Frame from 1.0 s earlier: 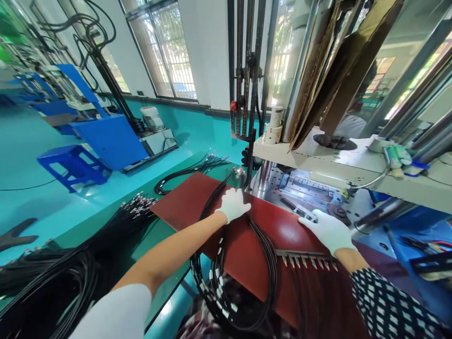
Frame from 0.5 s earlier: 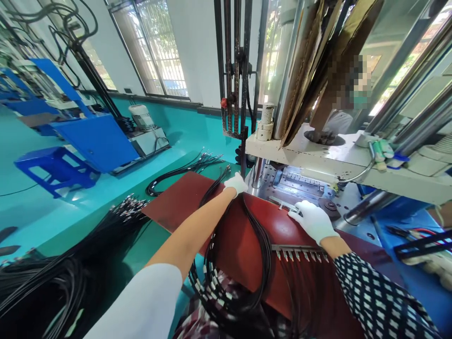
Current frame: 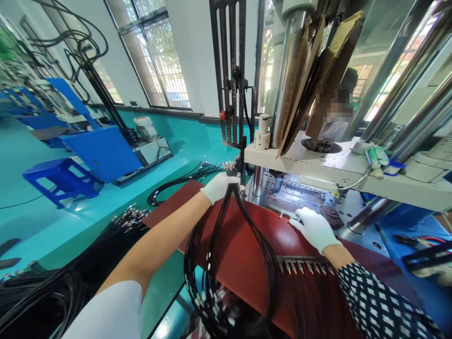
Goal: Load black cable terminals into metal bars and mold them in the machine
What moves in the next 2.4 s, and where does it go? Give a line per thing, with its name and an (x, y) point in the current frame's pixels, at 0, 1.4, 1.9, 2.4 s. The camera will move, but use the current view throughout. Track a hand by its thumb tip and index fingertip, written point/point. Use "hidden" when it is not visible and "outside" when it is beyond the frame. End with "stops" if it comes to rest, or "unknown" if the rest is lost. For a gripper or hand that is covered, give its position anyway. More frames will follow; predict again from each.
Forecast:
bundle of black cables with metal terminals: (222, 215) (203, 225) stops
left hand: (243, 178)/(242, 176) (224, 189)/(231, 199) (223, 188)/(232, 195) (232, 191)/(235, 200)

